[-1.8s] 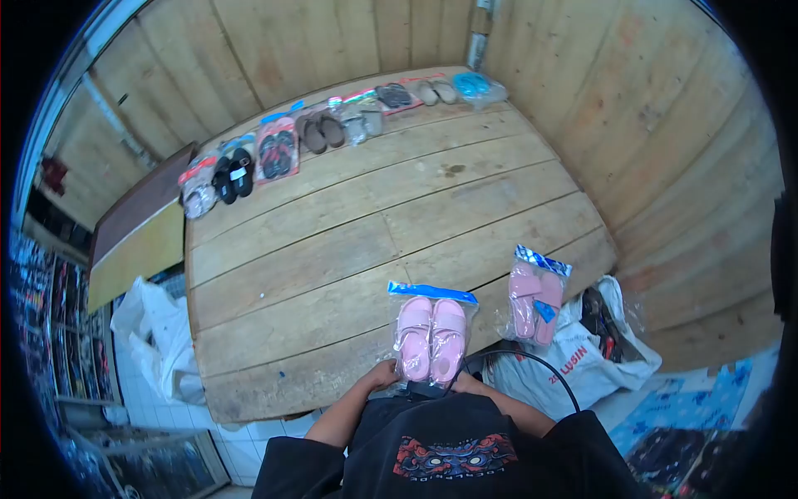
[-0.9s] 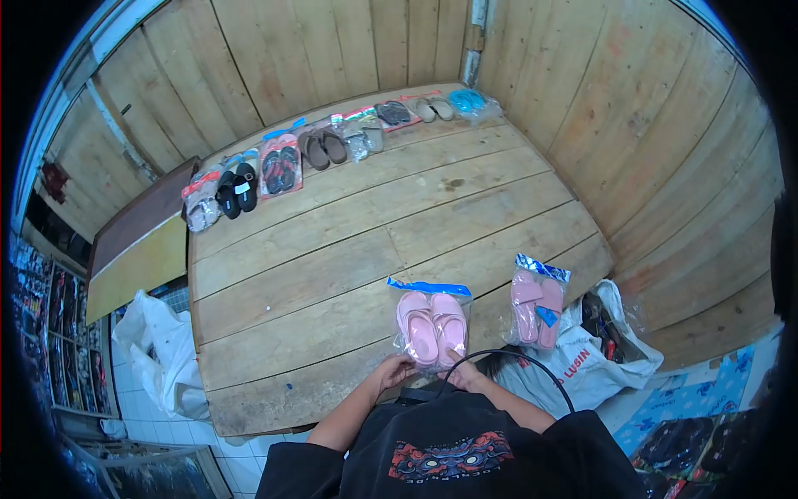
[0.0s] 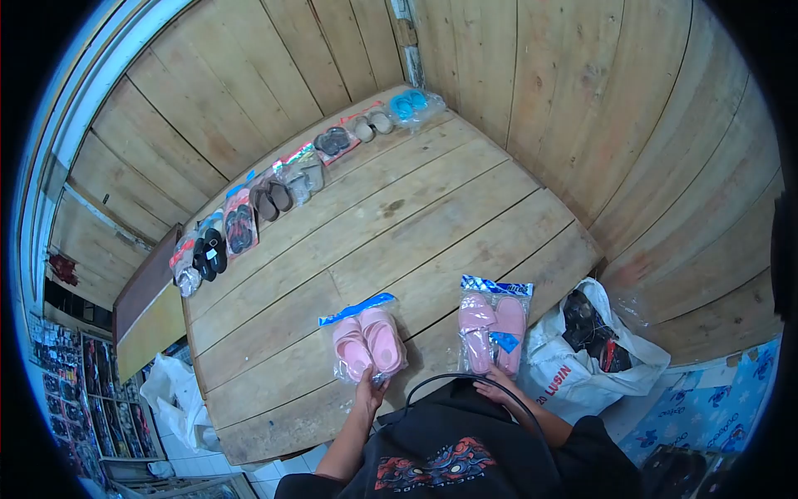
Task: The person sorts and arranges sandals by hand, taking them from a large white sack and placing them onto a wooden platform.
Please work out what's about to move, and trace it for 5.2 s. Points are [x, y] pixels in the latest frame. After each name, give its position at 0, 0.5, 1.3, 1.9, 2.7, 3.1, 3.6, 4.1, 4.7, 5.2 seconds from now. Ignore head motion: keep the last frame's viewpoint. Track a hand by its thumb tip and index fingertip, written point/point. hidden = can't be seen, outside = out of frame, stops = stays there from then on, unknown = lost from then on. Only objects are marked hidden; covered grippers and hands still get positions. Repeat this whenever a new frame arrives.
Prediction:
bagged light pink strap sandals with blue header: [367, 342] [372, 331] [380, 309] [382, 314] [387, 224] [372, 202] [336, 153] stops
bagged pink slides with blue tag: [493, 329] [494, 311] [396, 160] [376, 137] stops
left hand: [370, 366]/[374, 365] [376, 353]/[380, 354] [388, 339]/[389, 345] [389, 345]/[389, 352] [389, 248]/[396, 255] [388, 267]/[378, 262] [384, 267]/[377, 259] [384, 266]/[375, 258] [393, 388]/[383, 360] [387, 415]/[381, 383]
right hand: [492, 362]/[483, 373] [530, 329]/[526, 331] [423, 166]/[411, 171] [387, 167]/[387, 162] [410, 235]/[416, 240] [395, 216]/[396, 218] [356, 161]/[358, 165] [379, 245]/[373, 231] [456, 375]/[460, 353] [474, 422]/[473, 420]

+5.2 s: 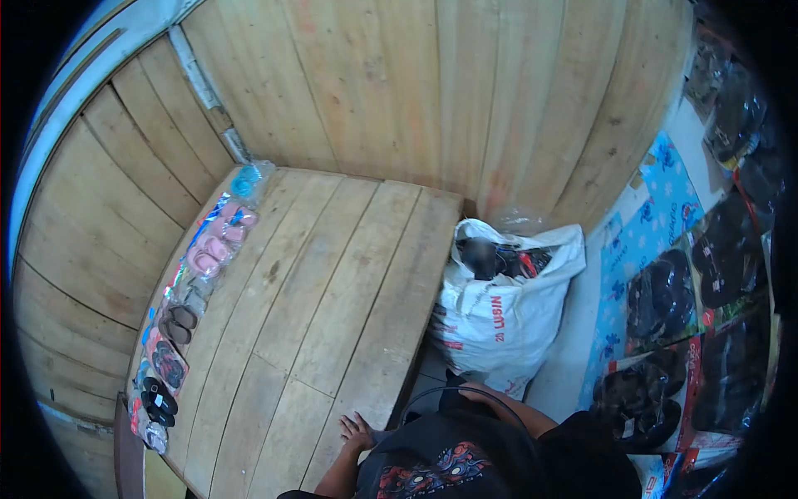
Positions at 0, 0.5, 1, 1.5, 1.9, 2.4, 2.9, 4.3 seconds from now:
large white sack with red lettering: [501, 303] [501, 303] [513, 275] stops
left hand: [380, 435]/[354, 414] [394, 394]/[366, 381] [441, 287]/[401, 271] [442, 283]/[400, 265] [441, 282]/[399, 265] unknown
right hand: [456, 392]/[455, 391] [504, 326]/[500, 330] [490, 266]/[489, 265] [470, 259]/[472, 246] [497, 237]/[504, 237] [486, 249]/[488, 244] [479, 281]/[482, 281] [462, 271]/[471, 269]

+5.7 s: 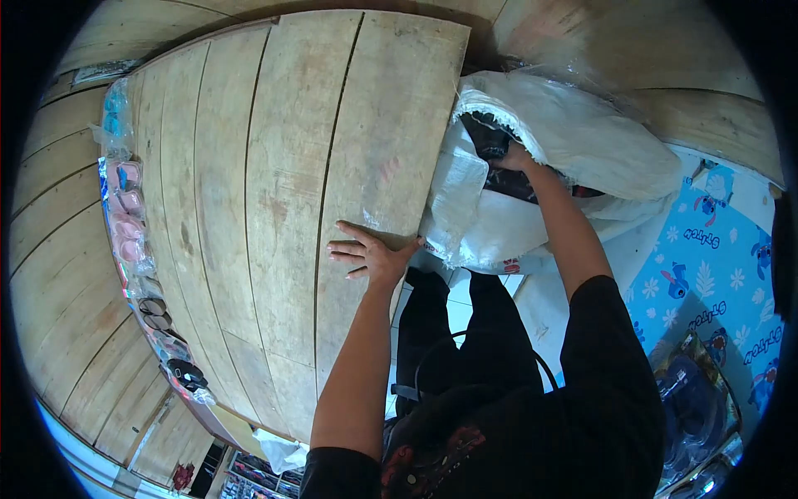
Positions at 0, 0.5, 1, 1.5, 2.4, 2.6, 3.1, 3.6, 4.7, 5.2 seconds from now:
bagged black sandals with yellow buckles: [496, 152] [499, 161] [525, 193] [527, 235] [404, 271] [355, 267] [330, 304] [324, 317] [327, 373] [362, 384]
right hand: [487, 163]/[503, 138] [502, 170]/[517, 154] [536, 194]/[551, 184] [567, 247]/[560, 237] [459, 262]/[482, 231] [444, 243]/[480, 214] [357, 215]/[370, 174] [373, 273]/[381, 247] [375, 330]/[377, 324] [373, 346]/[369, 316]

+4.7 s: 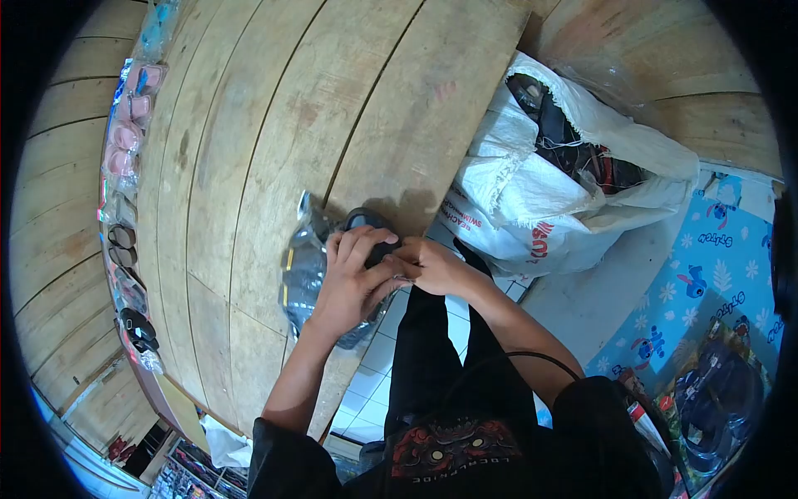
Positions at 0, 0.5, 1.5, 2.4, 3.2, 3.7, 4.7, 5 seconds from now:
bagged black sandals with yellow buckles: [330, 277] [383, 313] [378, 301] [359, 267] [363, 216] [339, 183] [333, 158] [332, 158]
left hand: [401, 285]/[399, 271] [357, 245]/[350, 243] [306, 242]/[304, 247] [300, 187]/[301, 191] [370, 288]/[381, 275] [320, 253]/[325, 233] [321, 225]/[327, 212] [320, 223]/[328, 212]
right hand: [392, 267]/[393, 263] [388, 283]/[388, 246] [435, 294]/[445, 262] [408, 255]/[423, 242] [400, 287]/[403, 281] [591, 174]/[587, 168] [635, 149]/[642, 139] [619, 158]/[626, 145]

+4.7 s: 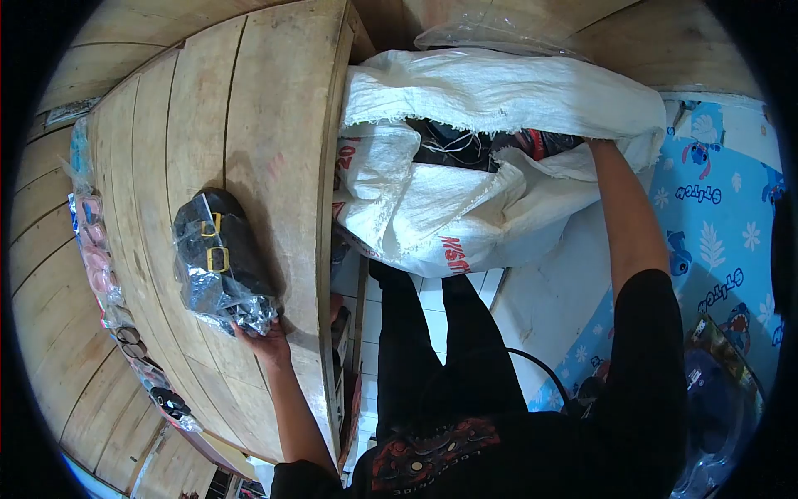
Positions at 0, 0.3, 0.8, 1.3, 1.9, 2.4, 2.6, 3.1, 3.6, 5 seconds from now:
bagged black sandals with yellow buckles: [224, 262] [224, 262] [225, 262] [224, 260] [224, 260] [222, 261] [221, 263] [220, 263] [231, 290] [295, 468]
bagged dark gray sandals: hidden hidden [525, 150] [525, 150] [525, 140] [536, 158] [539, 164] [544, 177] [508, 325] [270, 377]
large white sack with red lettering: [489, 162] [486, 159] [492, 158] [485, 155] [468, 160] stops
left hand: [232, 326]/[240, 306] [231, 325]/[240, 306] [231, 323]/[241, 305] [233, 325]/[240, 306] [232, 326]/[239, 306] [231, 325]/[242, 306] [231, 327]/[240, 307] [231, 327]/[240, 308] [244, 347]/[255, 324] [321, 485]/[322, 472]
right hand: [566, 104]/[574, 87] [548, 121]/[555, 100] [542, 184]/[548, 146] [545, 104]/[548, 109] [542, 150]/[513, 118] [570, 170]/[546, 132] [565, 169]/[542, 137] [563, 183]/[544, 157] [551, 253]/[560, 183] [305, 352]/[302, 346]

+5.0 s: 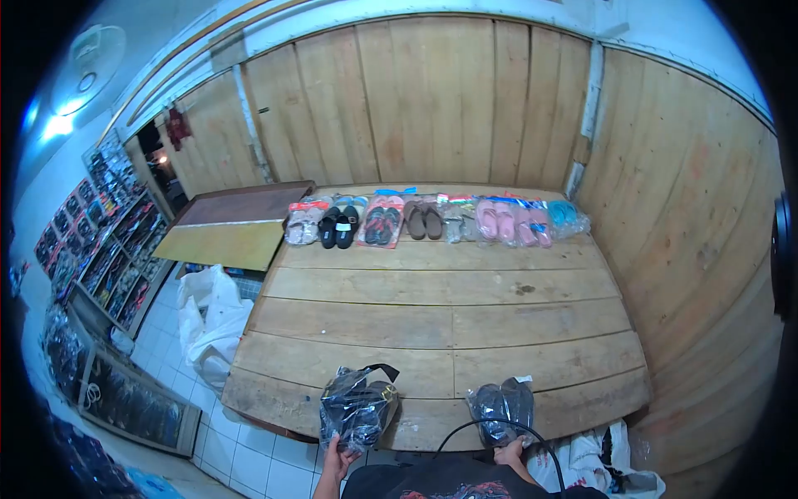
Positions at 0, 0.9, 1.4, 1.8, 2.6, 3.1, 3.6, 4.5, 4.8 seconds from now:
bagged black sandals with yellow buckles: [358, 408] [470, 357] [481, 348] [484, 343] [486, 344] [473, 323] [395, 323] [357, 345] [317, 332]
bagged dark gray sandals: [503, 410] [580, 320] [577, 225] [571, 224] stops
left hand: [334, 435]/[344, 435] [455, 386]/[455, 388] [480, 374]/[476, 370] [503, 366]/[487, 369] [486, 371]/[485, 372] [466, 354]/[467, 356] [373, 368]/[384, 366] [341, 392]/[353, 388] [303, 375]/[311, 376]
right hand: [525, 434]/[510, 429] [594, 344]/[586, 345] [587, 240]/[583, 242] [580, 237]/[576, 237] [569, 283]/[574, 273] [568, 372]/[575, 357] [480, 380]/[474, 381] [369, 392]/[375, 379] [324, 371]/[330, 363]

